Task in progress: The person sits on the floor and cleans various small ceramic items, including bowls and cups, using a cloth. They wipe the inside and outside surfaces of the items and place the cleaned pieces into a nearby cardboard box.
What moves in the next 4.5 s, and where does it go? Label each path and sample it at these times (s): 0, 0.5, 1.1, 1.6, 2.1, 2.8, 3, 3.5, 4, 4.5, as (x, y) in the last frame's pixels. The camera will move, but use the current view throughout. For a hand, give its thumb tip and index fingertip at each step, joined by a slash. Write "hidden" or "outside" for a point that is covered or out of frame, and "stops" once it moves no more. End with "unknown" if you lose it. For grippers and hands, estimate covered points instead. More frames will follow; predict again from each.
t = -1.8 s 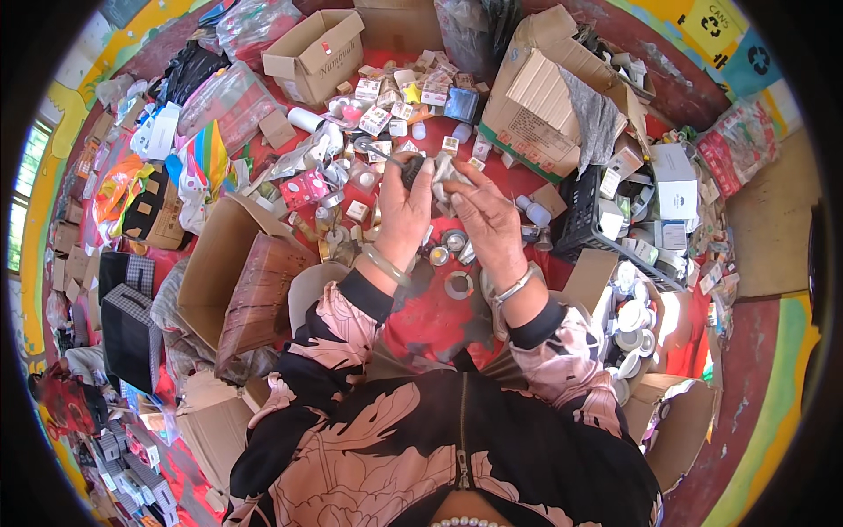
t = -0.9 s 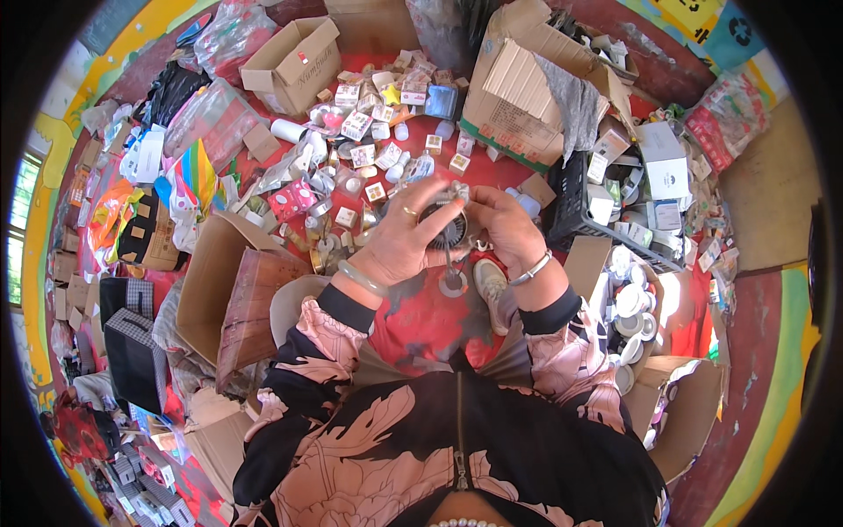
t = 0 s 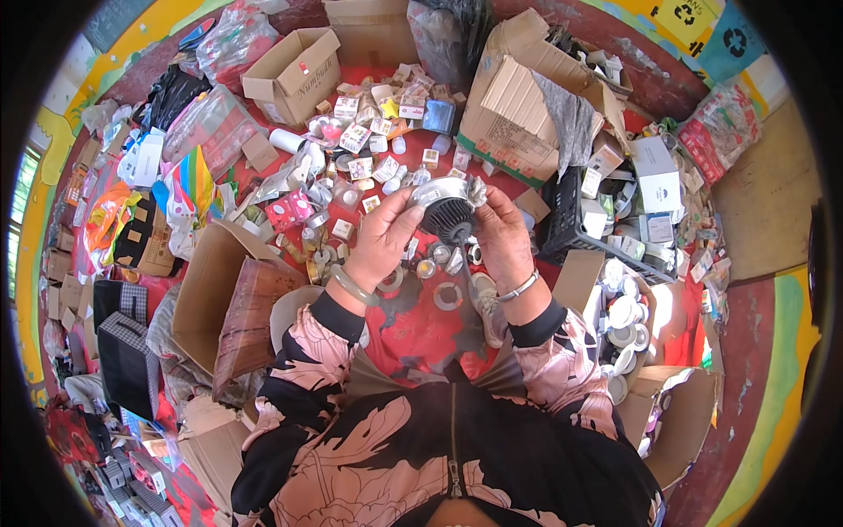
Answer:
silver and black round downlight fixture: (445, 212) (437, 198) (441, 219) (453, 268) (452, 219) (441, 233) (446, 235) (458, 244) (456, 252) (456, 284)
small grayish-white cloth: (476, 192) (474, 194) (469, 197) (450, 239) (484, 201) (473, 211) (492, 233) (473, 215) (485, 229) (457, 254)
left hand: (414, 207)/(424, 190) (412, 206)/(419, 183) (426, 225)/(431, 200) (448, 266)/(456, 243) (430, 218)/(445, 197) (428, 226)/(440, 215) (435, 230)/(438, 228) (450, 246)/(455, 239) (447, 254)/(457, 233) (461, 281)/(454, 270)
right hand: (475, 201)/(466, 186) (471, 201)/(461, 185) (473, 210)/(467, 191) (463, 240)/(461, 236) (486, 204)/(486, 203) (479, 220)/(478, 219) (506, 211)/(503, 202) (488, 227)/(485, 212) (488, 236)/(479, 225) (461, 261)/(461, 248)

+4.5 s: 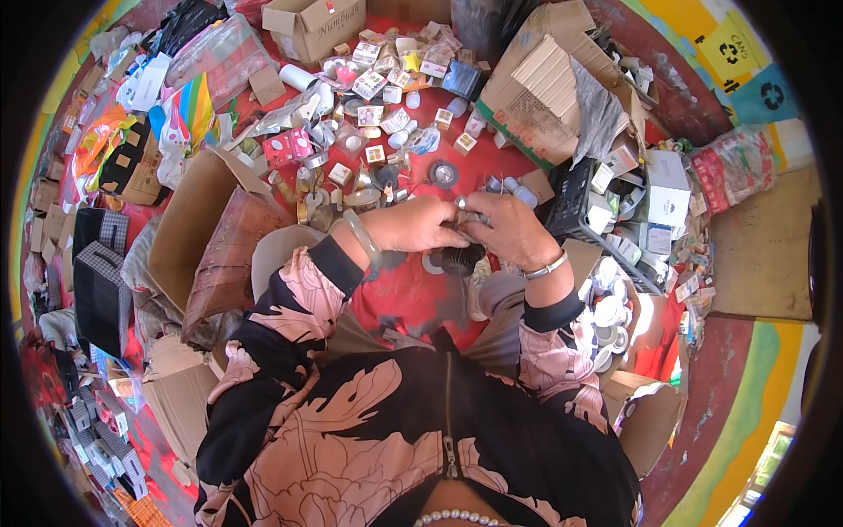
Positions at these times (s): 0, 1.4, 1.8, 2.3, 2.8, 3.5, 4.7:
silver and black round downlight fixture: (460, 248) (456, 184) (460, 184) (467, 198) (445, 150) (442, 136) (443, 133)
small grayish-white cloth: (468, 216) (570, 153) (500, 171) (508, 167) (501, 164) (459, 170) (440, 159)
left hand: (466, 245)/(460, 233) (422, 179)/(441, 154) (426, 175)/(447, 156) (431, 178)/(453, 165) (414, 149)/(435, 135) (414, 140)/(433, 131) (417, 140)/(428, 137)
right hand: (470, 224)/(472, 211) (588, 166)/(586, 151) (507, 173)/(505, 151) (532, 156)/(517, 149) (513, 171)/(518, 145) (468, 177)/(473, 151) (457, 178)/(451, 164)

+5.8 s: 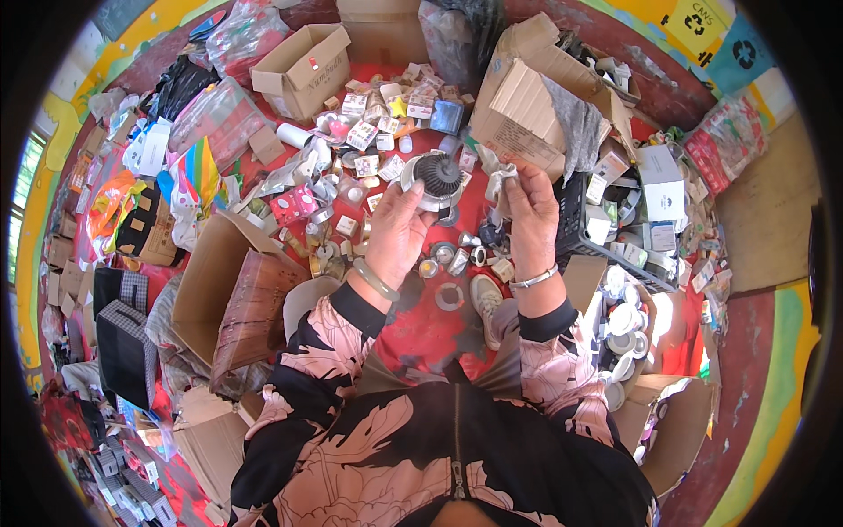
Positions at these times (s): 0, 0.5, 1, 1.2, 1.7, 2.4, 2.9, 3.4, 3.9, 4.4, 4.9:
silver and black round downlight fixture: (435, 180) (455, 205) (457, 247) (448, 277) (456, 224) (439, 183) (435, 178) (443, 189) (429, 183) (417, 188) (427, 184)
small grayish-white cloth: (498, 177) (488, 220) (489, 253) (474, 273) (508, 198) (470, 202) (454, 220) (469, 208) (467, 213) (529, 201) (423, 231)
left hand: (415, 187)/(422, 173) (435, 202)/(451, 194) (443, 226)/(457, 219) (442, 254)/(455, 252) (438, 210)/(455, 204) (441, 203)/(427, 200) (436, 200)/(421, 186) (440, 205)/(424, 190) (426, 199)/(408, 185) (398, 186)/(404, 175) (415, 190)/(420, 182)
right hand: (509, 182)/(509, 164) (484, 209)/(477, 183) (480, 240)/(461, 217) (468, 277)/(446, 258) (509, 183)/(508, 177) (475, 201)/(473, 200) (469, 211)/(462, 206) (471, 209)/(477, 197) (480, 217)/(483, 212) (535, 183)/(533, 176) (443, 227)/(440, 220)

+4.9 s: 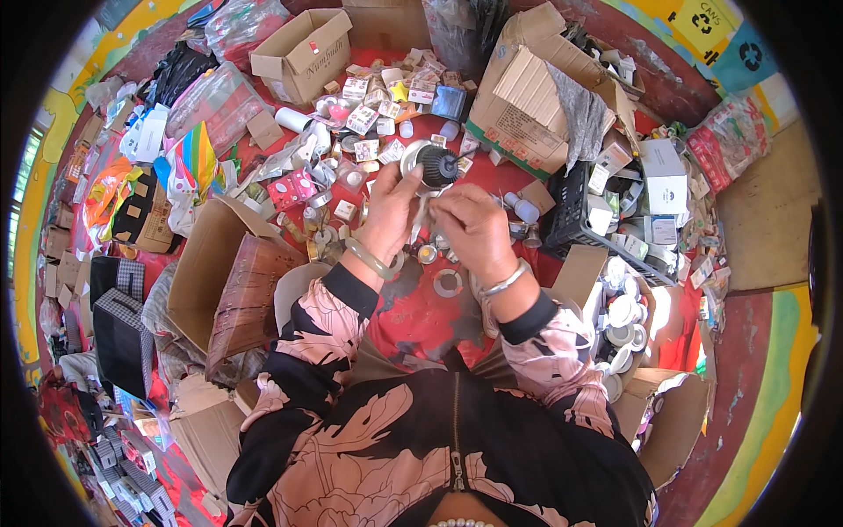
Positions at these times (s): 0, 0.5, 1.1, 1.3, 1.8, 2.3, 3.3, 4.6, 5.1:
silver and black round downlight fixture: (429, 166) (445, 186) (461, 199) (453, 189) (454, 194) (454, 197) (417, 172) (446, 168) (436, 193)
small grayish-white cloth: (424, 213) (499, 182) (489, 187) (533, 175) (497, 190) (455, 213) (460, 179) (466, 201) (472, 236)
left hand: (417, 172)/(422, 164) (434, 197)/(435, 178) (449, 210)/(446, 193) (443, 196)/(446, 182) (439, 201)/(440, 188) (442, 208)/(447, 191) (400, 167)/(406, 166) (453, 186)/(436, 147) (410, 162)/(448, 167)
right hand: (445, 210)/(443, 202) (513, 179)/(512, 167) (505, 187)/(499, 173) (537, 173)/(537, 160) (511, 189)/(503, 181) (476, 210)/(468, 204) (482, 192)/(473, 173) (471, 185)/(475, 181) (457, 201)/(461, 175)

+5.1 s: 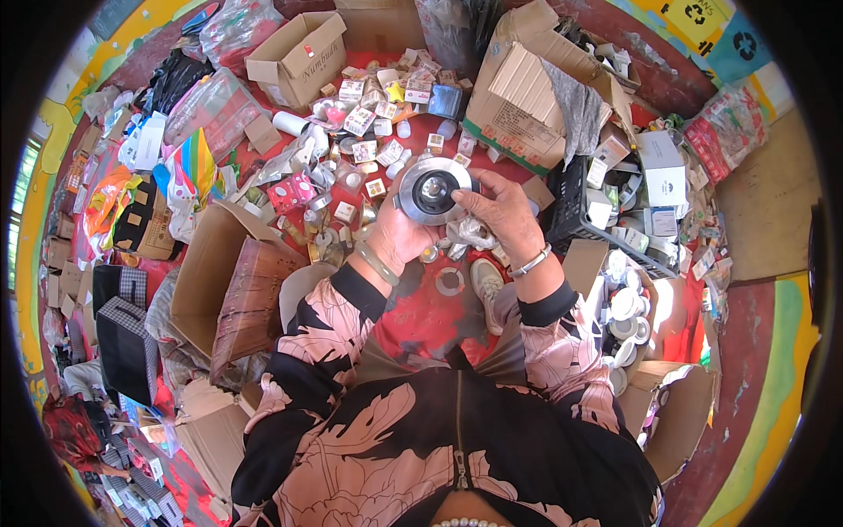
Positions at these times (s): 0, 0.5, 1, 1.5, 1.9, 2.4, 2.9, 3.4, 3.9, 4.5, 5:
silver and black round downlight fixture: (435, 191) (442, 197) (449, 205) (457, 179) (447, 192) (448, 198) (455, 185) (443, 196) (442, 195) (420, 181) (444, 208)
small grayish-white cloth: (472, 233) (467, 239) (461, 244) (470, 233) (470, 241) (472, 242) (469, 241) (472, 247) (470, 251) (500, 191) (473, 181)
left hand: (408, 161)/(446, 165) (422, 165)/(455, 175) (429, 173)/(457, 182) (420, 163)/(444, 162) (439, 179)/(440, 157) (446, 185)/(447, 162) (427, 172)/(449, 170) (405, 165)/(446, 167) (396, 167)/(436, 160) (381, 162)/(412, 153) (409, 171)/(445, 178)
right hand: (456, 198)/(459, 173) (452, 205)/(462, 176) (439, 212)/(462, 173) (471, 179)/(476, 177) (463, 182)/(466, 170) (463, 189)/(468, 172) (477, 174)/(469, 173) (458, 188)/(461, 182) (464, 183)/(457, 179) (528, 159)/(517, 150) (492, 175)/(494, 139)

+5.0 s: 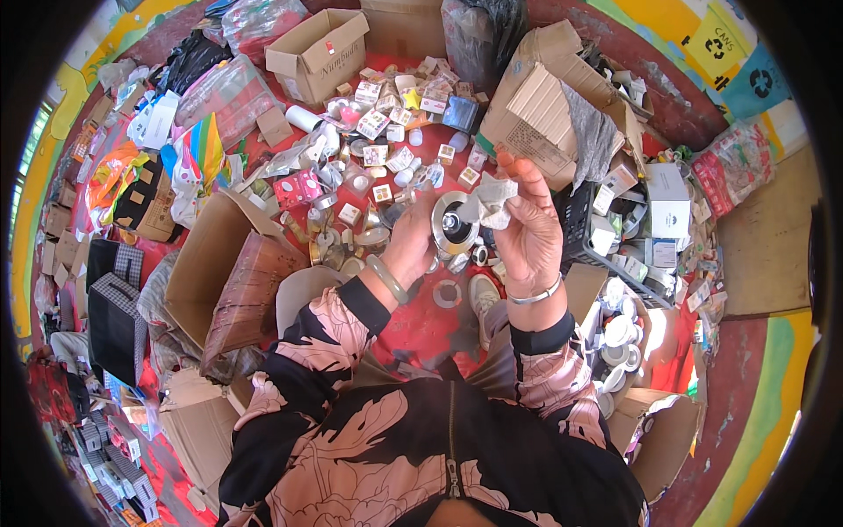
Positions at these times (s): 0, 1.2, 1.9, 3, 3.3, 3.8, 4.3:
silver and black round downlight fixture: (454, 223) (435, 204) (443, 213) (452, 226) (429, 201) (432, 193) (423, 186)
small grayish-white cloth: (490, 202) (478, 199) (444, 252) (482, 195) (538, 186) (448, 192) (496, 202)
left hand: (424, 182)/(459, 193) (441, 195)/(438, 177) (415, 174)/(443, 186) (438, 193)/(454, 194) (397, 167)/(434, 170) (402, 164)/(439, 166) (390, 165)/(425, 164)
right hand: (509, 198)/(516, 162) (489, 213)/(484, 194) (460, 244)/(451, 236) (497, 195)/(499, 190) (553, 179)/(543, 171) (460, 219)/(459, 199) (512, 202)/(507, 196)

